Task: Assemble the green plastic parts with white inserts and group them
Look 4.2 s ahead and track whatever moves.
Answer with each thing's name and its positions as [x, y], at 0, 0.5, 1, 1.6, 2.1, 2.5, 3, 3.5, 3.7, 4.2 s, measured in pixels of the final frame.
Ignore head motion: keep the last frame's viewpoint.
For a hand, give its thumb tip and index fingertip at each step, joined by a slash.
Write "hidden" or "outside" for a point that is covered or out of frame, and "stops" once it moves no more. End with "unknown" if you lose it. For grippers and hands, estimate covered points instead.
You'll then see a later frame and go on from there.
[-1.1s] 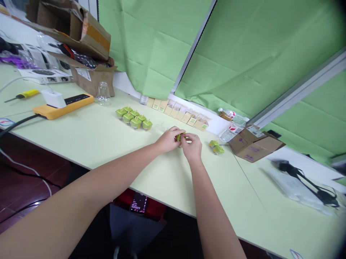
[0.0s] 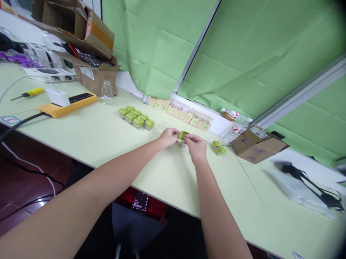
small white insert: [182, 144] [182, 144] [186, 140] [185, 136] stops
left hand: [181, 135]/[181, 136] [184, 133]/[185, 133] [179, 129]/[177, 131] stops

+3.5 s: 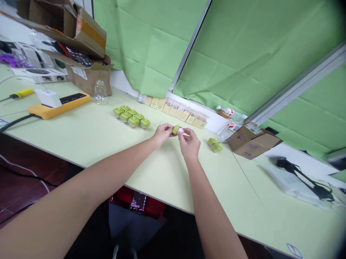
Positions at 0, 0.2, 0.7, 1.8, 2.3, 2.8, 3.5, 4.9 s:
green plastic cube part: [176, 129] [176, 130] [175, 131] [176, 129] [176, 131] [175, 131] [174, 129] [180, 142]
small white insert: [181, 131] [180, 131] [179, 131] [180, 130] [180, 131] [179, 131] [178, 129] [175, 144]
left hand: [176, 126]/[175, 129] [176, 127]/[174, 130] [176, 127]/[174, 131] [176, 126]/[174, 130] [178, 123]/[179, 128] [177, 124]/[179, 128] [176, 121]/[178, 127] [184, 135]/[178, 135]
right hand: [179, 132]/[182, 130] [179, 132]/[181, 130] [178, 131]/[180, 130] [179, 131]/[181, 130] [179, 131]/[181, 130] [178, 132]/[181, 130] [178, 132]/[185, 129] [180, 135]/[178, 137]

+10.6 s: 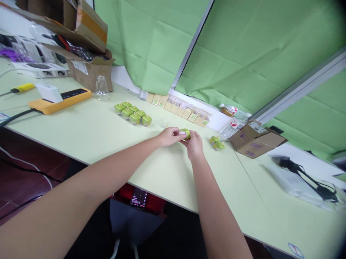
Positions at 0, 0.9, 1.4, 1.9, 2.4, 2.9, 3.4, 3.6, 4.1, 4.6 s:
left hand: [187, 136]/[178, 138] [184, 137]/[183, 140] [185, 136]/[183, 130] [184, 136]/[185, 131] [186, 134]/[183, 130] [188, 138]/[185, 132] [186, 135]/[184, 133] [185, 136]/[186, 134] [187, 139]/[188, 137] [188, 142]/[188, 136]

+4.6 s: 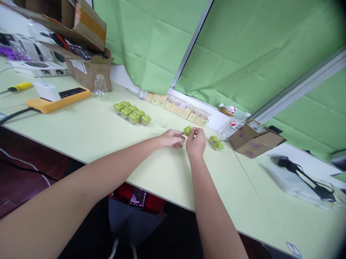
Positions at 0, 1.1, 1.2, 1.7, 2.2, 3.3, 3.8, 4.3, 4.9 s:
green plastic cube part: [188, 131] [194, 136] [194, 136] [187, 134] [180, 133] [180, 135] [177, 137] [177, 137] [187, 133]
small clear plastic cup: [163, 123] [163, 123] [165, 123] [174, 135] [177, 138] [178, 139] [176, 139] [176, 140] [184, 134]
left hand: [187, 142]/[188, 135] [168, 129]/[168, 120] [168, 132]/[168, 121] [175, 140]/[174, 134] [179, 145]/[177, 139] [179, 146]/[178, 137] [178, 146]/[179, 137] [181, 143]/[179, 137] [174, 129]/[175, 132]
right hand: [193, 130]/[192, 130] [198, 136]/[199, 137] [198, 135]/[198, 136] [192, 131]/[193, 133] [185, 129]/[185, 131] [183, 131]/[184, 134] [180, 133]/[181, 135] [178, 134]/[180, 136] [191, 129]/[193, 133]

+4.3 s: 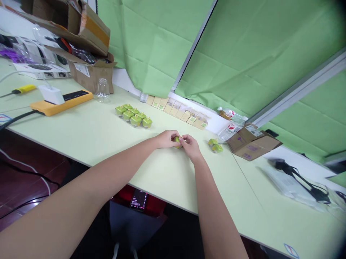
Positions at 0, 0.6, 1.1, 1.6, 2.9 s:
green plastic cube part: [177, 140] [188, 137] [180, 129] [143, 128] [142, 125]
small clear plastic cup: [177, 143] [186, 138] [178, 131] [143, 131] [141, 127]
left hand: [181, 146]/[180, 140] [175, 132]/[175, 135] [182, 154]/[180, 155] unknown
right hand: [179, 137]/[180, 139] [192, 133]/[193, 136] [186, 127]/[184, 127] [146, 125]/[142, 127] [140, 127]/[143, 117]

